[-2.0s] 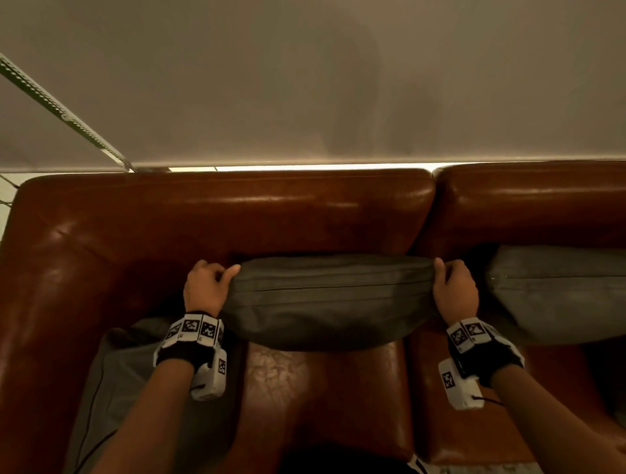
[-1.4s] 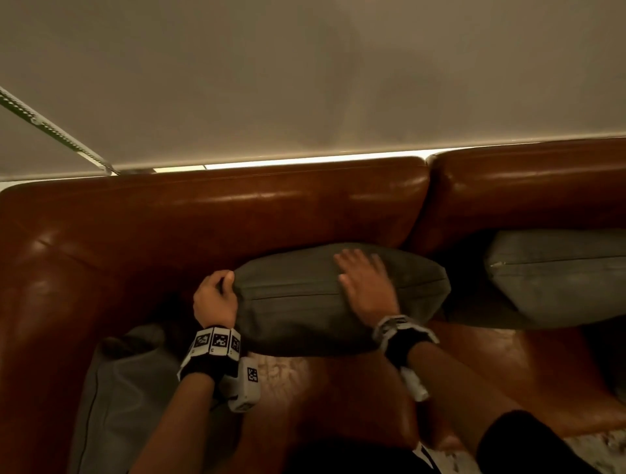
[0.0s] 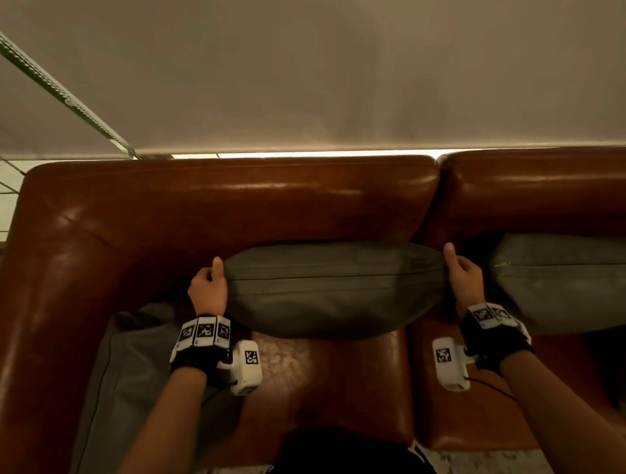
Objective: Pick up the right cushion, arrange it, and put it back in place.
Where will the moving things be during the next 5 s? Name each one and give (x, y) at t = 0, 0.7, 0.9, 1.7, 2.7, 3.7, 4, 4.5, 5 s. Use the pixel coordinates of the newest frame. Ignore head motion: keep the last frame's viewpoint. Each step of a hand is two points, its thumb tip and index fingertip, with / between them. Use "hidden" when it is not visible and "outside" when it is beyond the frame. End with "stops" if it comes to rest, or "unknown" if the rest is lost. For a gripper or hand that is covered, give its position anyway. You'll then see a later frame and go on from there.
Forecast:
gray zippered cushion: (142, 386) (142, 386) (142, 386) (142, 386) (142, 386) (169, 462) (181, 458) (184, 450) (175, 466)
left hand: (216, 256)/(221, 270) (378, 299)/(384, 275) (260, 277)/(255, 253) (219, 247)/(214, 255) outside outside outside outside outside
right hand: (446, 245)/(436, 262) (445, 242)/(447, 253) (438, 240)/(441, 250) (442, 252)/(441, 268) (387, 263)/(391, 242) (241, 414)/(240, 391) (247, 416)/(258, 397) (257, 393)/(264, 391) (263, 394)/(256, 400)

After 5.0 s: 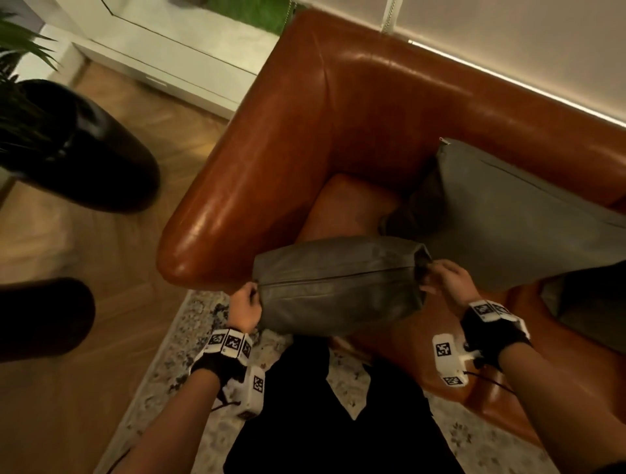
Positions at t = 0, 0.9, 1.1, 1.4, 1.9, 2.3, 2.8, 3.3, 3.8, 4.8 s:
gray zippered cushion: (339, 283) (358, 297) (373, 294) (427, 293) (383, 281) (386, 287) (378, 274) (380, 275) (389, 288) (363, 276)
left hand: (256, 293)/(261, 289) (247, 259)/(268, 267) (241, 246)/(248, 250) (336, 276)/(333, 269) (316, 276)/(305, 263) (321, 284)/(307, 276) (299, 253)/(282, 246) (293, 247)/(290, 251) (312, 244)/(292, 266) (276, 238)/(278, 242)
right hand: (428, 267)/(424, 267) (468, 306)/(461, 295) (475, 278)/(455, 276) (352, 263)/(349, 269) (466, 283)/(457, 270) (479, 277)/(477, 277) (475, 271)/(482, 285) (485, 272)/(485, 285) (474, 298)/(496, 300) (461, 263)/(464, 262)

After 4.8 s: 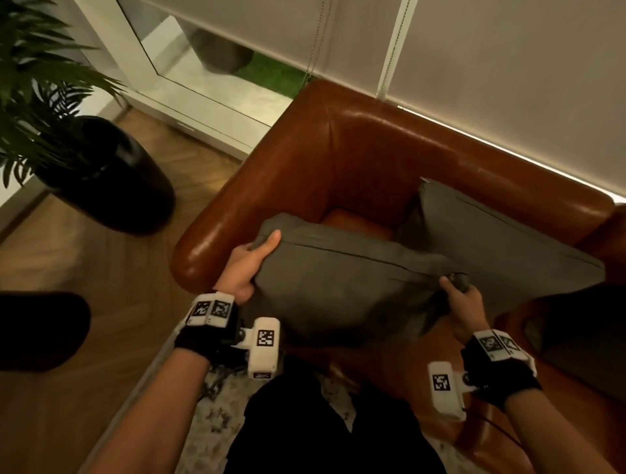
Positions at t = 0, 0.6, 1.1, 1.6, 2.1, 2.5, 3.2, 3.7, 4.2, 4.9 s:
gray zippered cushion: (352, 281) (347, 294) (329, 282) (329, 280) (327, 283) (327, 283) (324, 288) (324, 289) (299, 292) (311, 251)
left hand: (281, 235)/(281, 242) (321, 271)/(320, 267) (235, 273)/(245, 271) (248, 254)/(245, 267) (243, 259)/(240, 270) (239, 257)/(238, 268) (233, 265)/(225, 273) (244, 265)/(240, 283) (210, 282)/(196, 286) (272, 299)/(266, 301)
right hand: (437, 275)/(441, 277) (407, 298)/(422, 288) (417, 277)/(421, 280) (420, 268)/(424, 274) (425, 272)/(423, 276) (422, 276)/(412, 283) (422, 269)/(404, 281) (412, 267)/(413, 283) (357, 233)/(373, 250) (291, 299)/(291, 294)

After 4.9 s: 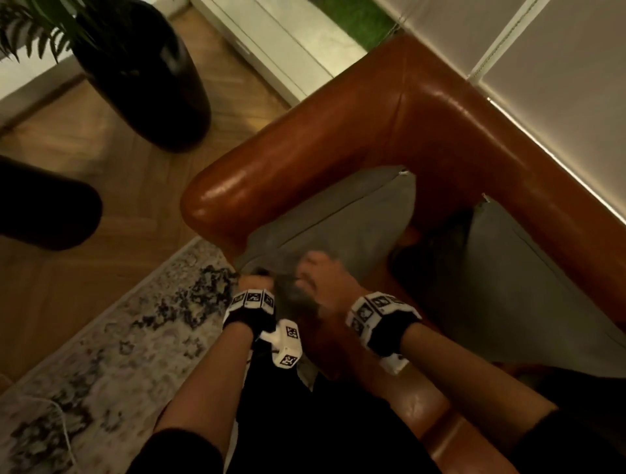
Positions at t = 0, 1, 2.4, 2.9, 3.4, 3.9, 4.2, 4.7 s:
gray zippered cushion: (331, 235) (314, 209) (345, 230) (340, 232) (344, 217) (350, 222) stops
left hand: (274, 270)/(268, 268) (291, 260)/(303, 216) (334, 265)/(305, 228) (251, 263)/(256, 269) (250, 250)/(249, 255) (272, 249)/(270, 261) (270, 239)/(265, 252) (275, 258)/(258, 265)
right hand: (294, 281)/(295, 274) (353, 270)/(316, 267) (377, 241)/(353, 189) (391, 161)/(395, 168) (404, 130)/(412, 144) (354, 215)/(340, 202) (411, 162)/(416, 145) (420, 150)/(424, 149)

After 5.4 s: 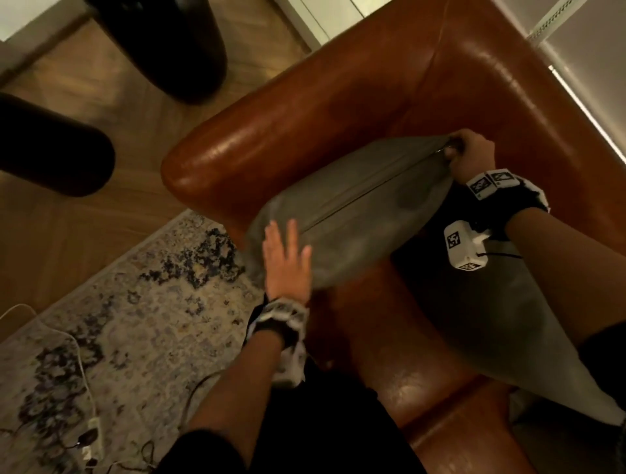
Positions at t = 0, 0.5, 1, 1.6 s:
gray zippered cushion: (352, 210) (344, 214) (336, 214) (328, 216)
left hand: (312, 249)/(298, 221) (252, 252)/(245, 260) (242, 253)/(238, 264) (250, 248)/(239, 224)
right hand: (453, 149)/(450, 138) (442, 139)/(450, 144) (437, 149)/(445, 150) (401, 166)/(421, 142)

